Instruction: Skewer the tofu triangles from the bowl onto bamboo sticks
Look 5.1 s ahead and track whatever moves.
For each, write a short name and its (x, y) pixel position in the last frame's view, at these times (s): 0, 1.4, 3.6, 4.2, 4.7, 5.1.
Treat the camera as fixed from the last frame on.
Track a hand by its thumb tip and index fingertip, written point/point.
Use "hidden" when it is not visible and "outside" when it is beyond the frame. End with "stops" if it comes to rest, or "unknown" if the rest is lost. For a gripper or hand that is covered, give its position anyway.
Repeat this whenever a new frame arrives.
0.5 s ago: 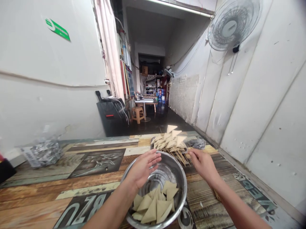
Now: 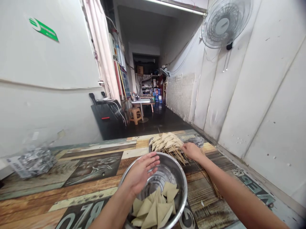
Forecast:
bamboo skewer: hidden (211, 132) hidden (167, 178) stops
tofu triangle: hidden (160, 188) (152, 153) (154, 156) stops
left hand: (156, 158)/(156, 152) (164, 195)/(165, 185) (151, 152)/(152, 151) (153, 154)/(153, 154) stops
right hand: (182, 148)/(183, 145) (211, 149)/(209, 148) unknown

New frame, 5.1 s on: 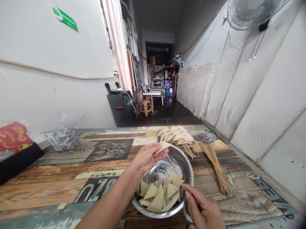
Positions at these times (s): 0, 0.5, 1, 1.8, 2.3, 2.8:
bamboo skewer: (174, 168) (172, 169) (171, 168) (173, 166) (172, 162) (187, 161)
tofu triangle: (163, 147) (162, 146) (164, 148) (167, 152) (170, 154) (181, 149)
left hand: (162, 145)/(163, 144) (161, 142)/(162, 143) (162, 146)/(165, 145) (166, 148)/(168, 148) (170, 151)/(171, 153) (177, 162)/(179, 163)
right hand: (187, 196)/(180, 186) (183, 194)/(176, 184) (182, 195)/(176, 185) (181, 188)/(176, 179) (175, 170)/(170, 163) (196, 178)/(190, 175)

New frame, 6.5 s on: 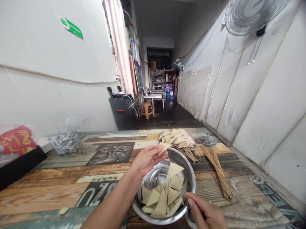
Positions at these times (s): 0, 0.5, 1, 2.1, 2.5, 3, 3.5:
bamboo skewer: hidden (176, 173) (176, 170) (200, 175) (193, 177) (186, 171) (179, 173)
tofu triangle: hidden (173, 168) (171, 162) (196, 167) (189, 170) (182, 164) (177, 165)
tofu triangle: (164, 148) (165, 149) (166, 151) (189, 154) (182, 156) (176, 151) (169, 152)
tofu triangle: hidden hidden hidden (179, 181) (171, 149) hidden hidden
left hand: (162, 147)/(164, 147) (163, 148)/(165, 148) (165, 150)/(166, 150) (177, 182)/(176, 179) (172, 151)/(172, 150) (178, 165)/(181, 166) (176, 159)/(177, 158)

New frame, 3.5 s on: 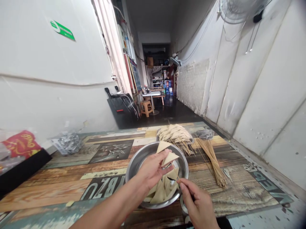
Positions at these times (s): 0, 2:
bamboo skewer: (172, 165) (189, 164)
tofu triangle: (170, 158) (188, 161)
tofu triangle: (163, 146) (180, 147)
right hand: (182, 186)/(177, 182) (202, 187)/(195, 183)

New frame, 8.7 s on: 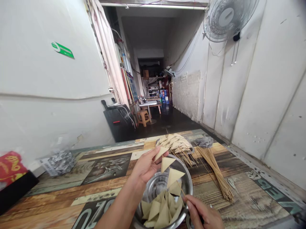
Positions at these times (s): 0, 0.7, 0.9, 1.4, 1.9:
tofu triangle: (161, 152) (177, 130) (175, 132) hidden hidden
left hand: (160, 148)/(162, 148) (157, 146)/(158, 142) (159, 149)/(158, 143) (162, 151)/(163, 145) (174, 179)/(174, 174)

